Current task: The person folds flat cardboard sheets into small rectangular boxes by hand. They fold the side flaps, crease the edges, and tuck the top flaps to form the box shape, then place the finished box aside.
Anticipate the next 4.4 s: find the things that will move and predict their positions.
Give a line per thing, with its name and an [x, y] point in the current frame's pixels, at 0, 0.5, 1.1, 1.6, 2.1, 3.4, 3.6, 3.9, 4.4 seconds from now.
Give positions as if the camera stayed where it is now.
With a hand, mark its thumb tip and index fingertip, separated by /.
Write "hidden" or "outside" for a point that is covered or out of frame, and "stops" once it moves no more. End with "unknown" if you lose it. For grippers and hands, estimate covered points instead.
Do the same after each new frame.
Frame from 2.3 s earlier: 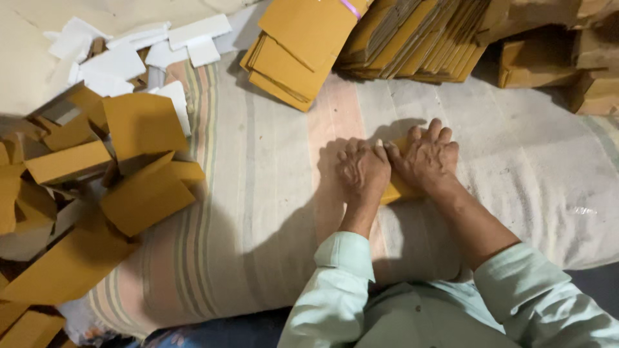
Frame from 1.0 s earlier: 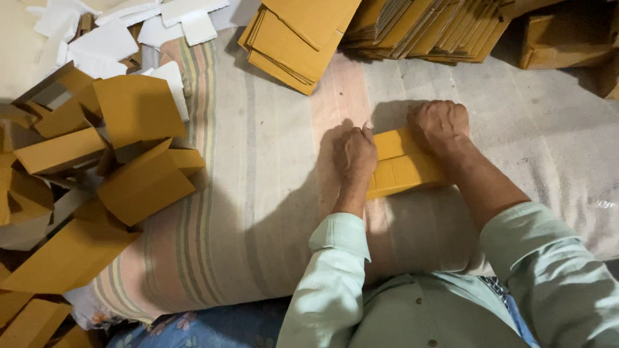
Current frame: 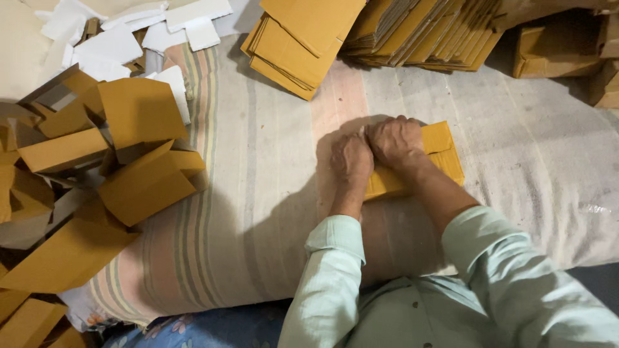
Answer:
left hand: [365, 128]/[359, 140] [364, 127]/[359, 138] [388, 128]/[380, 137] [386, 124]/[375, 136] [397, 175]/[380, 143] [386, 192]/[364, 143] [394, 193]/[362, 144] [402, 191]/[387, 138] [398, 155]/[357, 136]
right hand: [366, 131]/[379, 132] [382, 137]/[389, 131] [396, 126]/[413, 126] [400, 146]/[417, 119] [400, 171]/[414, 130] [385, 193]/[386, 147] [405, 189]/[414, 136] [399, 191]/[402, 142] [404, 159]/[437, 124]

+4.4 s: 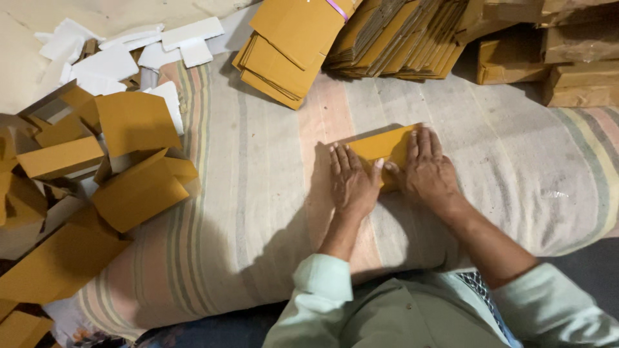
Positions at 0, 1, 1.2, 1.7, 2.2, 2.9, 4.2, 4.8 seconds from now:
left hand: [382, 159]/[343, 143] [363, 158]/[335, 145] [364, 157]/[334, 145] [372, 144]/[356, 142] [371, 141]/[352, 147] [361, 136]/[355, 146] [366, 138]/[366, 137] [366, 134]/[363, 146]
right hand: [388, 163]/[416, 130] [402, 143]/[435, 124] [388, 143]/[419, 115] [381, 141]/[413, 128] [384, 138]/[412, 130] [401, 129]/[409, 131] [376, 143]/[379, 135] [393, 128]/[405, 133]

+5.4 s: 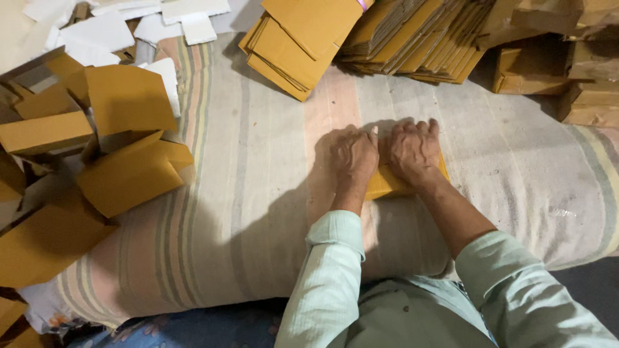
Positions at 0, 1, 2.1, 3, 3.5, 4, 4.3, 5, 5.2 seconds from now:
small folded yellow-brown cardboard box: [393, 164] [393, 163] [391, 162] [394, 167] [395, 177] stops
left hand: [375, 128]/[366, 140] [375, 148]/[351, 133] [376, 145]/[344, 142] [380, 150]/[350, 146] [374, 157]/[350, 153] [381, 167]/[359, 149] [375, 166]/[356, 157] [395, 205]/[361, 151] [393, 227]/[361, 153]
right hand: [388, 134]/[397, 128] [396, 148]/[416, 122] [389, 144]/[419, 127] [385, 152]/[422, 136] [386, 166]/[424, 144] [397, 168]/[421, 147] [398, 161]/[421, 147] [406, 162]/[418, 143] [397, 168]/[418, 143]

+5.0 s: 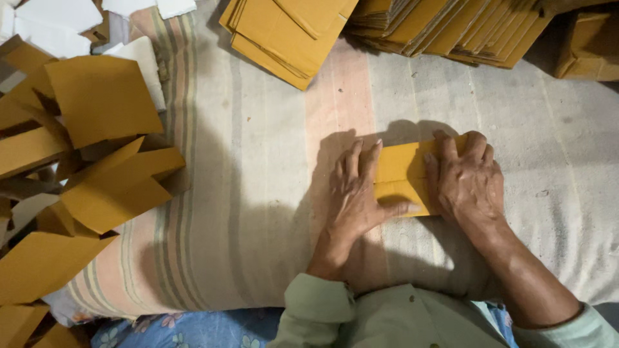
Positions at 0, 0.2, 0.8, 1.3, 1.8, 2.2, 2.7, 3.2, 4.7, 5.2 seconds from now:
small folded yellow-brown cardboard box: [414, 179] [415, 179] [415, 178] [399, 156] [381, 128] [389, 132] [386, 141] [367, 148] [384, 158] [377, 152]
left hand: [412, 207]/[374, 143] [409, 231]/[375, 146] [375, 165]/[349, 139] [354, 143]/[339, 123] [346, 156]/[329, 129] [331, 140]/[330, 128] [357, 131]/[335, 111] [343, 126]/[324, 113] [355, 134]/[334, 125] [353, 136]/[338, 128]
right hand: [428, 158]/[444, 133] [416, 165]/[445, 134] [444, 161]/[490, 123] [449, 124]/[456, 111] [400, 90]/[419, 71] [396, 101]/[406, 98] [398, 110]/[414, 106] [375, 126]/[394, 113] [403, 127]/[425, 111] [372, 128]/[385, 91]

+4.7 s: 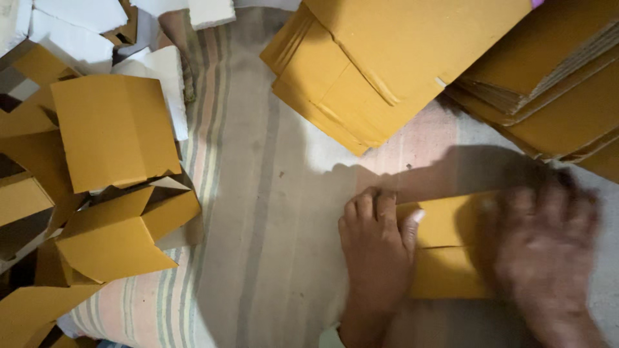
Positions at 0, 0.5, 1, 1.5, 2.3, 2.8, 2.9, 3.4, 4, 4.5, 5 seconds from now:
small folded yellow-brown cardboard box: [447, 246] [442, 248] [444, 249] [452, 248] [445, 247] [450, 248] [447, 239] [439, 224] [447, 243] stops
left hand: [415, 213]/[388, 191] [411, 214]/[392, 195] [413, 215]/[397, 202] [398, 206]/[394, 193] [438, 222]/[396, 182] [433, 232]/[381, 183] [428, 220]/[378, 174] [408, 208]/[373, 171] [410, 222]/[376, 190] [430, 218]/[383, 187] [422, 220]/[398, 182]
right hand: [480, 207]/[516, 187] [443, 222]/[470, 168] [462, 217]/[486, 191] [422, 231]/[446, 179] [449, 218]/[483, 167] [447, 227]/[503, 179] [448, 215]/[511, 164] [461, 190]/[493, 154] [461, 218]/[494, 177] [454, 218]/[499, 170] [437, 220]/[456, 176]

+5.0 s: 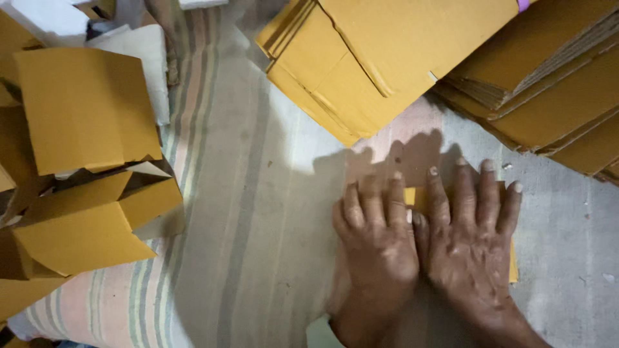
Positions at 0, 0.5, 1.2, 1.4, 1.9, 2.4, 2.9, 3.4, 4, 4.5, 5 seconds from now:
small folded yellow-brown cardboard box: [431, 235] [429, 232] [430, 232] [427, 231] [433, 231] [409, 221] [346, 153] [231, 28] stops
flat yellow-brown cardboard sheet: hidden hidden hidden hidden hidden outside outside outside outside outside [592, 37]
left hand: [406, 212]/[385, 175] [405, 212]/[384, 174] [398, 206]/[375, 170] [409, 211]/[381, 171] [399, 205]/[354, 164] [362, 202]/[344, 166] outside [490, 120]/[487, 88] [508, 132]/[507, 110] [356, 165]/[370, 157] [250, 67]/outside
right hand: [419, 213]/[438, 172] [419, 220]/[434, 174] [449, 203]/[483, 158] [417, 217]/[433, 170] [449, 201]/[477, 166] [443, 172]/[459, 145] [459, 160]/[454, 156] outside/[601, 176] [609, 141]/[577, 131] [616, 152]/[609, 130] [578, 160]/[553, 160]

